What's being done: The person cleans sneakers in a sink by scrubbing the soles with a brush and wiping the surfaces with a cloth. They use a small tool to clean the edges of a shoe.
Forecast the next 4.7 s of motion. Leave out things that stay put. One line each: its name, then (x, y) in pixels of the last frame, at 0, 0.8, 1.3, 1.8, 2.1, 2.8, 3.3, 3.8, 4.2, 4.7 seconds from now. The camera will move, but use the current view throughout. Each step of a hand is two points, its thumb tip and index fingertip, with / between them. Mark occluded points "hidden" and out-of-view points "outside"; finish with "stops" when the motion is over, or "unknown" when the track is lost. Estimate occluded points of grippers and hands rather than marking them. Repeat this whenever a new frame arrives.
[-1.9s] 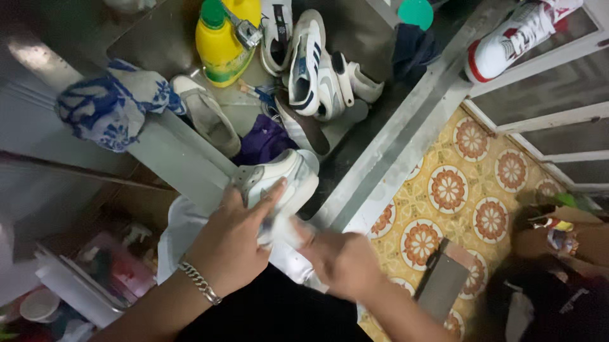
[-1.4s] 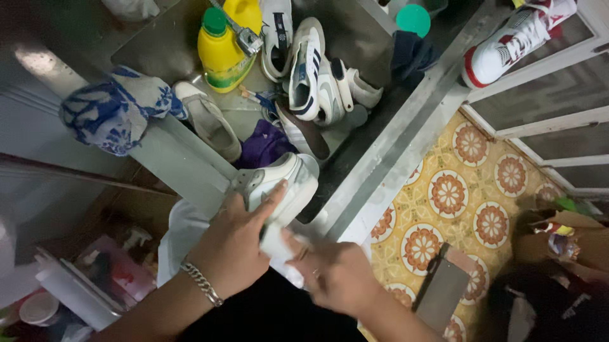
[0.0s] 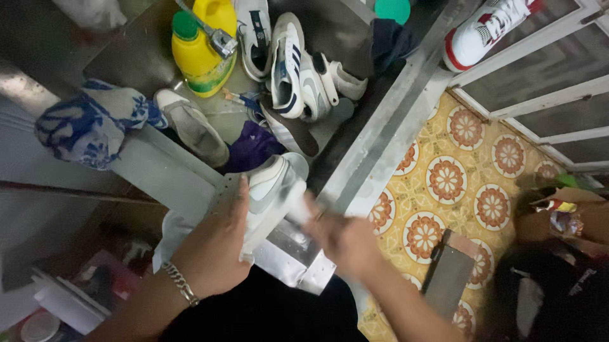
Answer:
white and grey Nike sneaker: (268, 198) (271, 201) (272, 202) (272, 199) (270, 198) (271, 199) (271, 197) (243, 208) (229, 191) (179, 206)
white long-handled scrub brush: (301, 211) (312, 184) (316, 184) (293, 219) (292, 219) (314, 193) (293, 222) (328, 163) (315, 159) (299, 155)
left hand: (248, 252)/(241, 172) (241, 256)/(249, 179) (242, 259)/(249, 181) (238, 255)/(247, 178) (242, 250)/(248, 173) (240, 255)/(243, 183) (247, 253)/(242, 178) (209, 260)/(229, 177) (205, 228)/(255, 161) (257, 194)/(259, 156)
right hand: (309, 220)/(309, 214) (315, 211)/(315, 186) (318, 212)/(317, 209) (308, 240)/(308, 227) (304, 242)/(302, 224) (314, 222)/(315, 203) (298, 244)/(299, 236) (330, 188)/(333, 162) (294, 176)/(296, 169) (314, 179)/(311, 140)

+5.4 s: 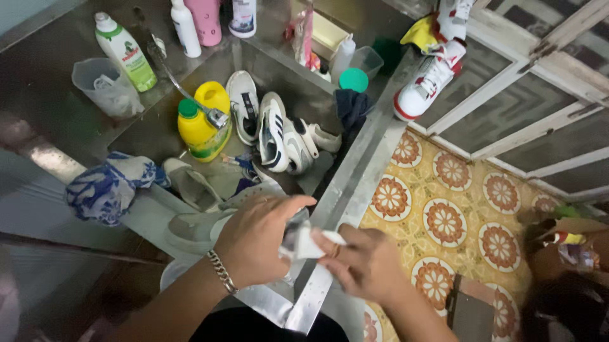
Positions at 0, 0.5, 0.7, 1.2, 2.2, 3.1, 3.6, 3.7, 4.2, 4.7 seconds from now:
white and grey Nike sneaker: (219, 226) (225, 223) (223, 226) (221, 228) (233, 216) (260, 213) (258, 214) (256, 211) (260, 214) (249, 228)
white long-handled scrub brush: (312, 242) (308, 251) (312, 246) (330, 232) (306, 255) (298, 252) (311, 250) (290, 266) (307, 249) (262, 277)
left hand: (289, 249)/(310, 199) (304, 250)/(314, 202) (293, 252)/(312, 200) (298, 248)/(309, 194) (315, 249)/(315, 201) (294, 256)/(295, 204) (287, 260)/(291, 212) (297, 264)/(292, 212) (286, 266)/(288, 218) (257, 288)/(240, 248)
right hand: (319, 265)/(310, 233) (318, 268)/(307, 243) (321, 265)/(314, 240) (331, 250)/(326, 218) (316, 272)/(307, 248) (310, 273)/(303, 246) (317, 268)/(312, 239) (301, 285)/(293, 258) (311, 269)/(308, 239) (271, 298)/(261, 264)

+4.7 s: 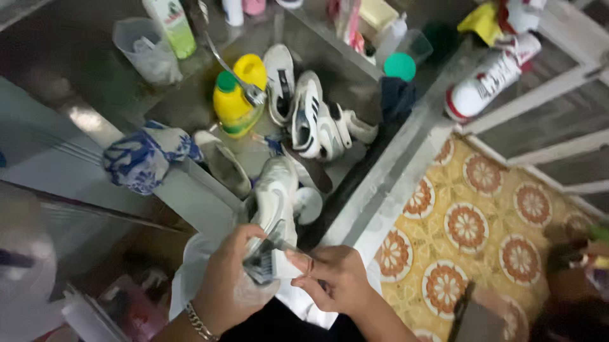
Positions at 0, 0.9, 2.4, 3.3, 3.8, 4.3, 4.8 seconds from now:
white and grey Nike sneaker: (273, 211) (258, 206) (266, 217) (235, 227) (233, 232) (230, 238) (261, 247)
white long-handled scrub brush: (284, 264) (268, 262) (287, 245) hidden hidden (321, 191) (303, 239)
left hand: (276, 273)/(263, 231) (260, 274)/(228, 211) (256, 288)/(253, 252) (246, 296)/(209, 217) (230, 286)/(204, 233) (228, 295)/(198, 232) (255, 298)/(246, 230)
right hand: (290, 285)/(284, 251) (279, 280)/(275, 275) (297, 260)/(291, 235) (311, 194)/(311, 192) (301, 211)/(306, 206) (330, 216)/(333, 192) (310, 263)/(310, 240)

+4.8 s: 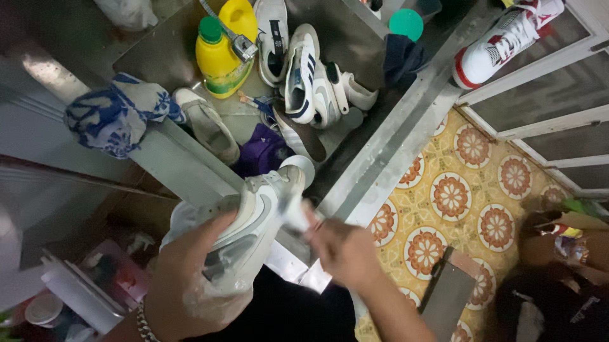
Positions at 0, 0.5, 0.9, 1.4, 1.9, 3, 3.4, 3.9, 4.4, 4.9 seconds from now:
white and grey Nike sneaker: (254, 226) (251, 226) (249, 230) (255, 227) (256, 217) (238, 222) (235, 218) (233, 219) (237, 223) (241, 208)
white long-handled scrub brush: (297, 215) (286, 233) (303, 211) (284, 240) (269, 262) (309, 181) (296, 190) (295, 203) (302, 189) (337, 186)
left hand: (248, 279)/(237, 208) (241, 284)/(234, 215) (241, 292)/(234, 219) (244, 291)/(232, 217) (243, 289)/(235, 219) (207, 283)/(198, 221) (201, 273)/(209, 212) (196, 271)/(219, 210) (191, 264)/(221, 205) (178, 228)/(199, 164)
right hand: (304, 239)/(304, 216) (304, 244)/(294, 228) (305, 238)/(300, 219) (298, 261)/(289, 234) (288, 281)/(281, 248) (314, 204)/(316, 195) (305, 209)/(305, 195) (305, 221)/(303, 201) (306, 210)/(309, 203) (346, 203)/(337, 195)

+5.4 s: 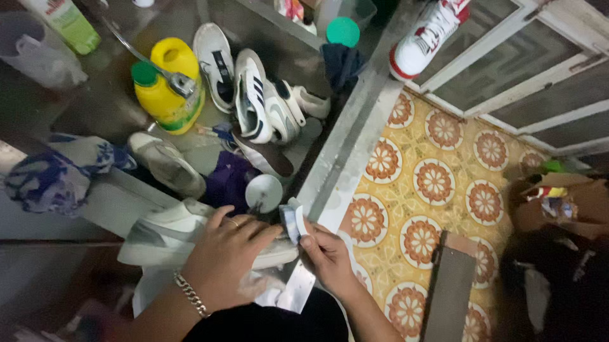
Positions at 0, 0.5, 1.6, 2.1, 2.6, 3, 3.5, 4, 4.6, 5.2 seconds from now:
white and grey Nike sneaker: (195, 239) (202, 240) (189, 237) (225, 238) (223, 220) (227, 226) (219, 230) (210, 238) (204, 238) (172, 241)
white long-handled scrub brush: (296, 222) (313, 239) (285, 232) (319, 187) (290, 224) (301, 214) (283, 241) (259, 286) (253, 265) (288, 162)
left hand: (269, 283)/(279, 228) (276, 268)/(289, 244) (277, 259)/(274, 229) (275, 249)/(266, 231) (262, 256)/(253, 234) (249, 267)/(245, 237) (231, 288)/(223, 260) (212, 320)/(206, 293) (191, 330)/(185, 320) (89, 268)/(103, 243)
right hand: (303, 239)/(297, 243) (325, 267)/(323, 237) (307, 260)/(303, 235) (332, 222)/(330, 197) (286, 259)/(285, 232) (289, 245)/(290, 223) (272, 260)/(269, 236) (256, 293)/(246, 268) (237, 276)/(228, 253) (229, 215)/(223, 206)

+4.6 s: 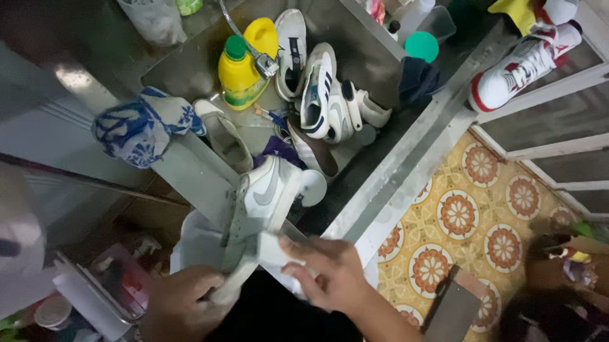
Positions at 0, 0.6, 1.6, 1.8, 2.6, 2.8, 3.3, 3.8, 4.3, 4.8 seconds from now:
white and grey Nike sneaker: (260, 214) (234, 209) (243, 199) (214, 206) (178, 197) (184, 189) (186, 193) (196, 182) (244, 200) (255, 212)
white long-handled scrub brush: (277, 251) (329, 163) stops
white brush with black bristles: (352, 105) (352, 105) (352, 105) (352, 105) (352, 105) (352, 105) (352, 105) (351, 101) (303, 182) (329, 198)
left hand: (233, 294)/(228, 283) (160, 212)/(178, 193) (206, 228)/(220, 222) (191, 246)/(184, 216) (146, 218)/(152, 219) (178, 231)/(156, 214) (179, 211)/(160, 199) (179, 202)/(160, 192) (224, 213)/(219, 197) (210, 220)/(243, 209)
right hand: (292, 258)/(289, 234) (290, 199)/(284, 189) (267, 226)/(264, 220) (296, 181)/(303, 180) (323, 178)/(322, 174) (321, 184)/(320, 183) (307, 141)/(330, 122) (344, 114)/(362, 113) (313, 193)/(306, 187) (317, 216)/(312, 210)

